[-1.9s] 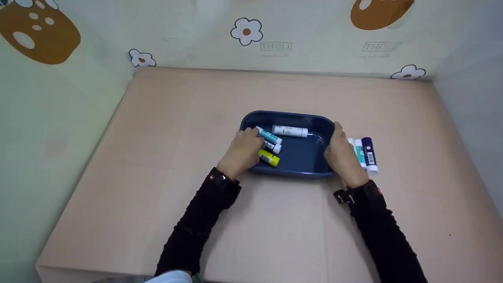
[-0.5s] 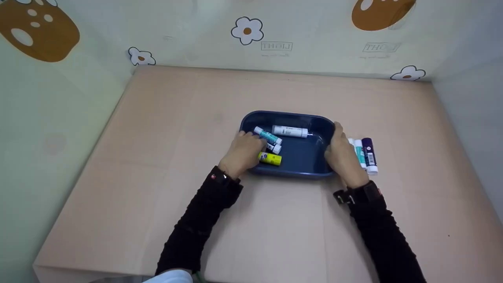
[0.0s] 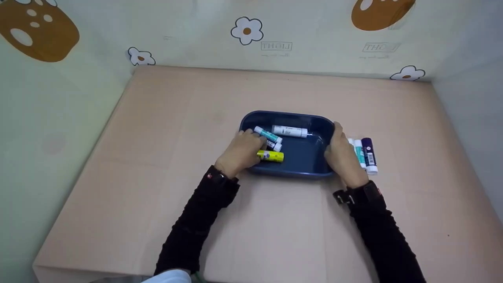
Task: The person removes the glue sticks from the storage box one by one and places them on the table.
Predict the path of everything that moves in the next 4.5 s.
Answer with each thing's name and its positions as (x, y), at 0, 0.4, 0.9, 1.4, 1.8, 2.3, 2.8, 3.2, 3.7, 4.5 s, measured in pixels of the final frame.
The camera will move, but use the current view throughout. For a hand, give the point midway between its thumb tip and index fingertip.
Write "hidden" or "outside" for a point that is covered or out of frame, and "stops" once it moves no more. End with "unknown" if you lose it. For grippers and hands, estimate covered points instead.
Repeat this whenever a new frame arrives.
yellow glue stick: (266, 156) (263, 149) (246, 116) (212, 118) (196, 134) (197, 141) stops
left hand: (257, 154) (260, 151) (242, 113) (208, 109) (196, 122) (197, 131) (196, 131) (198, 122) (227, 115) (266, 144)

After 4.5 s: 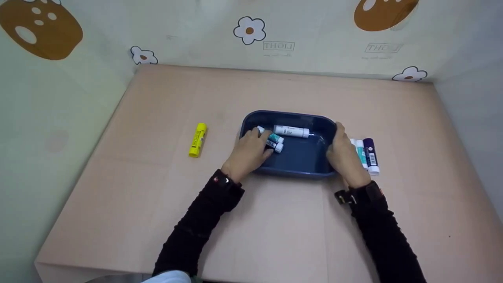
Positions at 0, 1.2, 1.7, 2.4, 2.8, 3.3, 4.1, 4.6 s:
dark purple glue stick: (267, 142) (263, 141) (263, 136) (236, 120) (218, 121) (210, 123) (210, 144) (209, 143)
left hand: (268, 143) (266, 151) (260, 138) (236, 124) (217, 121) (210, 125) (207, 138) (209, 138)

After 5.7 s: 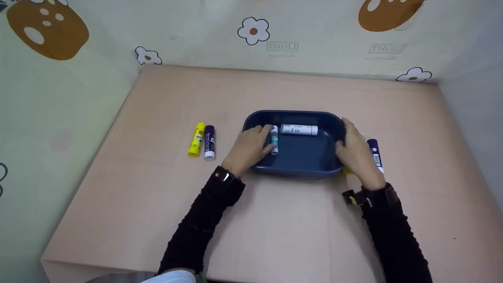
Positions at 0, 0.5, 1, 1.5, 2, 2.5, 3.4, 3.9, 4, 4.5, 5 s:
teal and white glue stick: (274, 140) (267, 141) (268, 130) (259, 118) (228, 117) (223, 138) (220, 140) stops
left hand: (270, 139) (270, 150) (274, 140) (264, 130) (235, 126) (223, 152) (217, 146) (244, 124) (254, 126) (276, 143) (279, 145)

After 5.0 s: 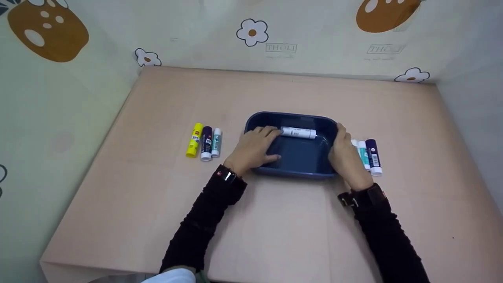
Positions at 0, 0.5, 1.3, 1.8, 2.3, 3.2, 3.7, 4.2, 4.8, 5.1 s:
white glue stick: (298, 133) (299, 133) (299, 137) (300, 139) (292, 141) (265, 150) (263, 149) (243, 130) (230, 137) (231, 140)
left hand: (278, 146) (287, 139) (285, 144) (288, 147) (281, 146) (268, 142) (264, 143) (237, 118) (229, 123) (233, 126)

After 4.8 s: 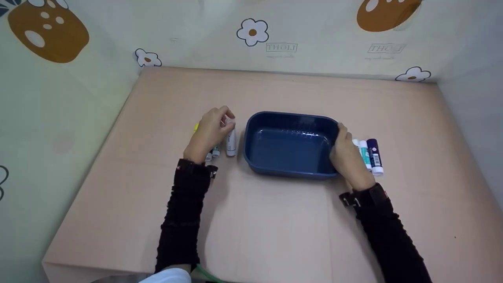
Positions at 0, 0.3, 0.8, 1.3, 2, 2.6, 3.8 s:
dark blue storage box: (293, 145) (293, 145) (293, 145) (293, 145) (293, 145) (294, 145) (291, 128)
left hand: (229, 123) (233, 126) (233, 141) (225, 138) (235, 130) (239, 158) (239, 135)
right hand: (336, 135) (336, 135) (336, 136) (336, 136) (342, 136) (345, 145) (337, 131)

